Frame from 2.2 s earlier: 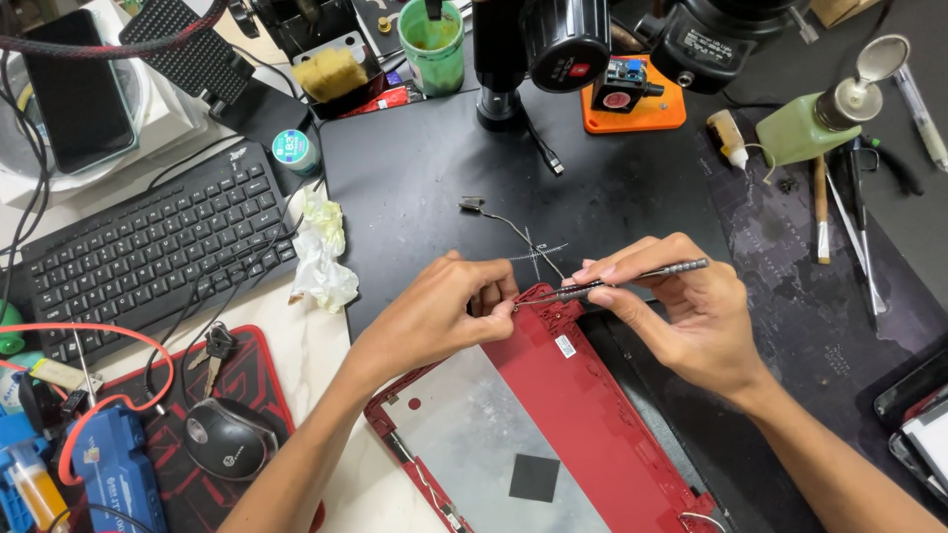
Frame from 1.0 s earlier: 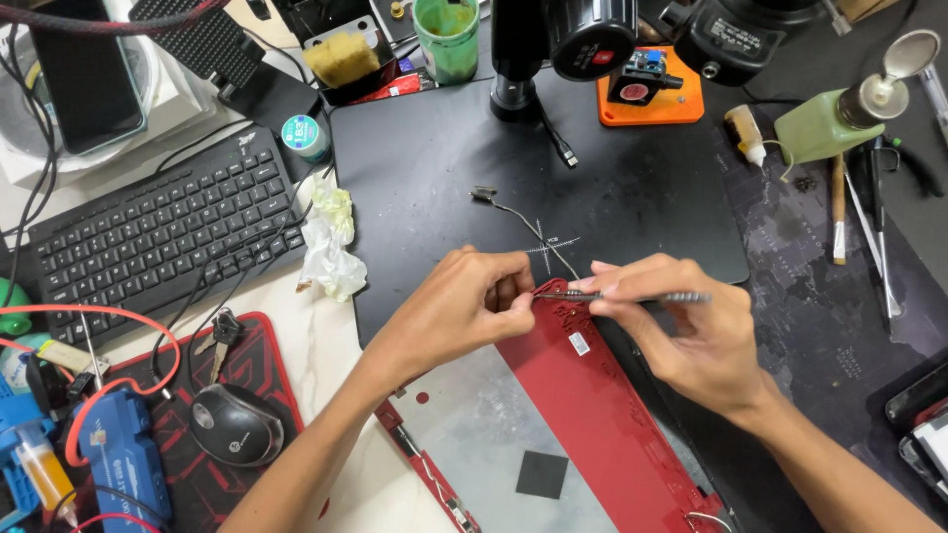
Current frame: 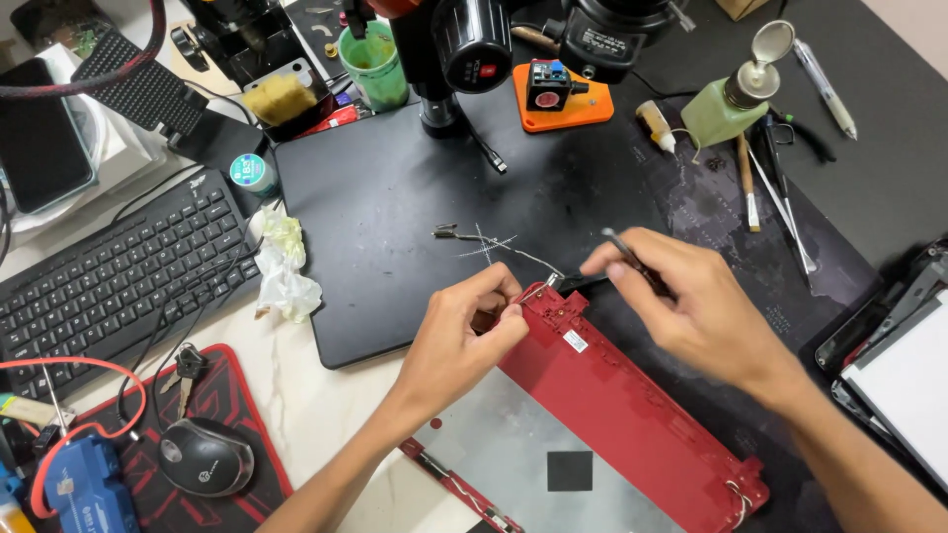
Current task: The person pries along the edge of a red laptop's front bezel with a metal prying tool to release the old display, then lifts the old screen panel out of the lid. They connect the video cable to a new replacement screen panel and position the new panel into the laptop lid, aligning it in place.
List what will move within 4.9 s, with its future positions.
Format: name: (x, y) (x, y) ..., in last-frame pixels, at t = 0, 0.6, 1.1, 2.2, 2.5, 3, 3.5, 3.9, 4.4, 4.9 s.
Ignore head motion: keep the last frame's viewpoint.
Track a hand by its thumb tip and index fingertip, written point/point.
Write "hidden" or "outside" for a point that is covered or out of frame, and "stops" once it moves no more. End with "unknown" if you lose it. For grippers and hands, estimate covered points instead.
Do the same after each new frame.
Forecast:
red laptop lid: (570, 437) (584, 444) (613, 470) (642, 395) (634, 396) (624, 397) (620, 388) (621, 393) (632, 398) (630, 401)
metal prying tool: (637, 264) (648, 256) (709, 232) (664, 269) (686, 275) (582, 284) (561, 306) (558, 303) (563, 293) (549, 319)
display video cable: (507, 247) (554, 274) (594, 263) (590, 283) (579, 275) (529, 290) (527, 290) (520, 298) (521, 299) (515, 311)
left hand: (514, 312)/(504, 316) (528, 336)/(547, 326) (495, 303)/(516, 302) (512, 295)/(512, 301) (512, 301)/(512, 309) (501, 309)/(503, 313) (498, 306)/(519, 290) (495, 304)/(516, 301) (503, 319)/(518, 310) (496, 321)/(504, 321)
right hand: (612, 274)/(598, 265) (608, 305)/(582, 241) (664, 275)/(644, 276) (628, 284)/(624, 262) (633, 281)/(643, 236) (553, 292)/(549, 267) (567, 305)/(559, 280) (552, 316)/(543, 287) (543, 306)/(546, 286) (545, 339)/(534, 309)

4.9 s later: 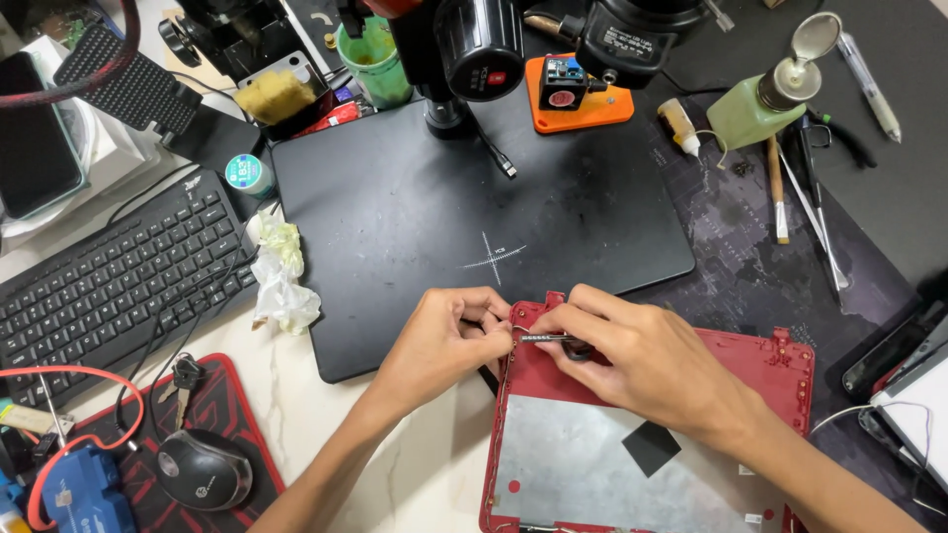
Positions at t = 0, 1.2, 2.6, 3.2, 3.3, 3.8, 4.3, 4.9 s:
red laptop lid: (646, 429) (632, 430) (643, 433) (638, 437) (637, 438) (640, 440) (644, 445) (657, 446)
metal prying tool: (560, 339) (550, 349) (582, 317) (569, 332) (558, 342) (578, 320) (596, 304) (572, 307)
display video cable: (524, 329) hidden (541, 332) hidden hidden hidden (558, 324) hidden
left hand: (504, 338)/(512, 337) (507, 324)/(489, 330) (519, 336)/(525, 319) (529, 338)/(514, 325) (529, 340)/(514, 323) (532, 340)/(515, 323) (530, 348)/(531, 326) (541, 341)/(531, 332)
right hand: (556, 360)/(544, 328) (553, 366)/(543, 337) (567, 345)/(569, 322) (560, 359)/(568, 332) (554, 368)/(549, 334) (553, 344)/(561, 322) (572, 329)/(574, 306) (554, 332)/(559, 306)

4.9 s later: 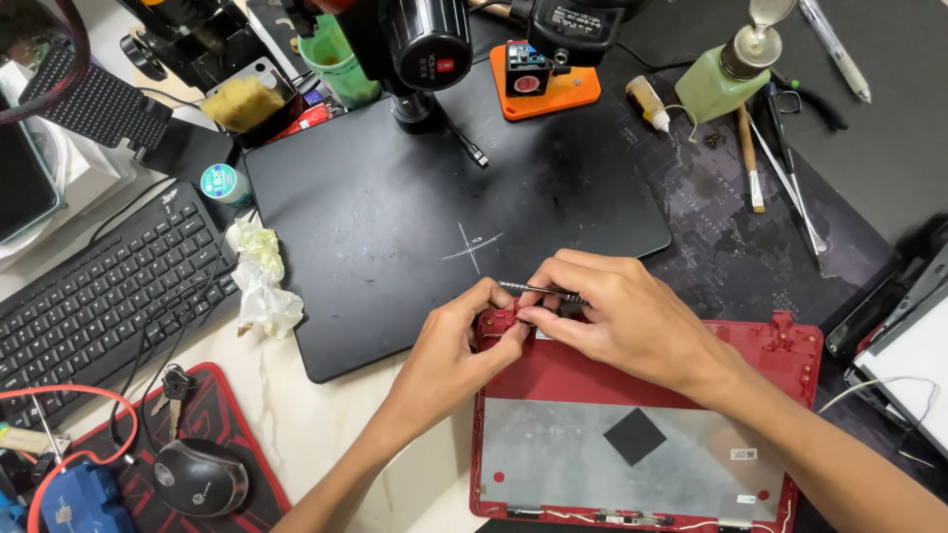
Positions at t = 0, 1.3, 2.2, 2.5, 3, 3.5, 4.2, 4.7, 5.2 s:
red laptop lid: (640, 422) (641, 432) (629, 435) (622, 426) (615, 420) (608, 410) (595, 371) (590, 368) (590, 362)
metal prying tool: (550, 292) (577, 279) (571, 284) (619, 274) (580, 296) (548, 309) (552, 294) (570, 283) (573, 258)
display video cable: hidden (538, 316) (544, 330) (552, 319) (539, 316) (528, 304) (513, 286) (525, 286) (526, 268)
left hand: (522, 327)/(512, 319) (526, 326)/(525, 329) (516, 322)/(505, 328) (509, 314)/(502, 320) (516, 323)/(501, 319) (512, 323)/(492, 314) (481, 295)/(459, 270) (486, 315)/(493, 272) (491, 321)/(506, 275)
right hand: (533, 317)/(537, 292) (549, 310)/(555, 299) (543, 309)/(553, 293) (586, 300)/(585, 282) (565, 314)/(567, 299) (556, 332)/(543, 308) (552, 315)/(554, 289) (554, 300)/(553, 277) (555, 274)/(553, 252)

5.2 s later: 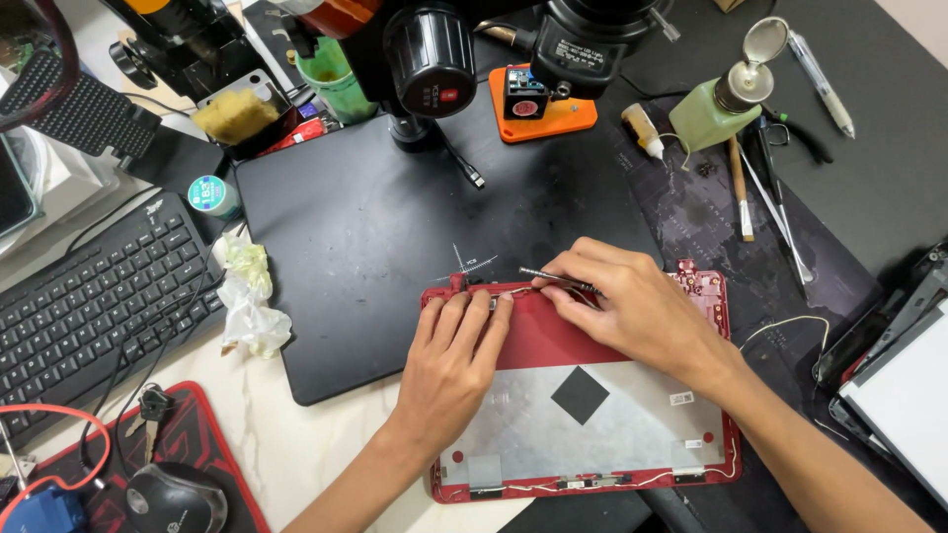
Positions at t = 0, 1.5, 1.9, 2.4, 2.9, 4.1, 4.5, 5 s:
metal prying tool: (567, 281) (551, 287) (559, 291) (594, 286) (604, 286) (623, 296) (627, 285) (706, 281)
display video cable: (520, 290) (509, 297) (515, 298) (524, 293) (538, 291) (541, 295) (551, 295) (563, 302)
left hand: (483, 342)/(499, 296) (479, 335)/(501, 295) (483, 340)/(497, 297) (503, 341)/(535, 293) (505, 345)/(551, 294) (530, 351)/(549, 295) (534, 351)/(559, 293) (547, 347)/(571, 292)
right hand: (549, 297)/(548, 275) (533, 307)/(539, 279) (547, 316)/(547, 283) (579, 309)/(584, 282) (591, 307)/(597, 286) (606, 312)/(598, 286) (606, 306)/(597, 281) (664, 284)/(653, 254)

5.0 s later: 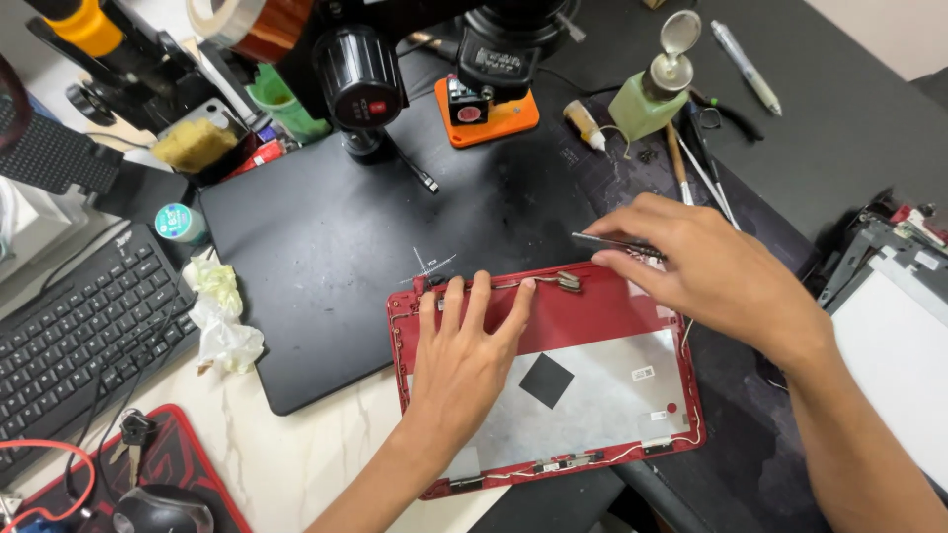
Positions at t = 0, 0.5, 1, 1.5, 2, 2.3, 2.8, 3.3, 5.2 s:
red laptop lid: (545, 375) (547, 371) (544, 349) (573, 361) (548, 304) (545, 285) (552, 284) (526, 294) (526, 294)
metal prying tool: (622, 246) (766, 406) (757, 372) (712, 258) (638, 187) (654, 169) (661, 293) stops
display video cable: (511, 284) (535, 277) (503, 267) (472, 337) (451, 296) (453, 259) (463, 243) (438, 293) (438, 293)
left hand: (511, 333)/(526, 278) (529, 296)/(514, 266) (504, 289)/(489, 281) (481, 349)/(463, 331) (461, 307)/(432, 263) (468, 280)/(428, 221) (490, 276)/(442, 217) (740, 329)/(680, 333) (781, 379)/(725, 271)
right hand: (606, 260)/(596, 233) (721, 404)/(726, 389) (732, 385)/(718, 366) (689, 274)/(679, 268) (610, 199)/(611, 196) (639, 178)/(635, 184) (677, 287)/(685, 240) (849, 322)/(823, 297) unknown

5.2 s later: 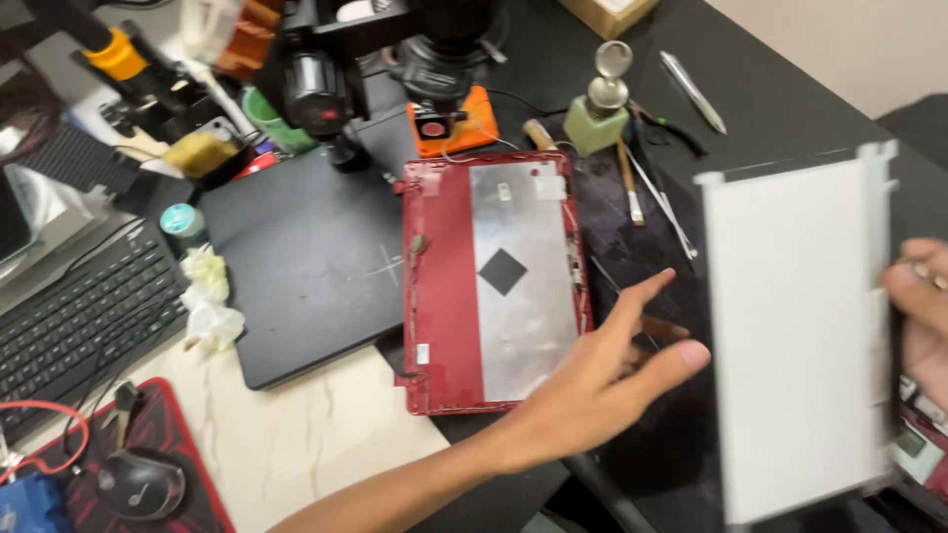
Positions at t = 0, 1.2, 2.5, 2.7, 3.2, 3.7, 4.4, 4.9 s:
laptop screen panel: hidden (279, 306) (101, 465) (128, 473) (145, 444) (232, 422) (302, 323) (279, 321)
display video cable: (413, 281) (413, 281) (413, 281) (413, 281) (413, 281) (413, 281) (426, 296) (421, 310)
left hand: (694, 353)/(658, 266) (246, 228)/(245, 197) outside outside (3, 452)/(27, 416) (116, 387)/(132, 347) (259, 241)/(262, 218) (227, 246)/(239, 221)

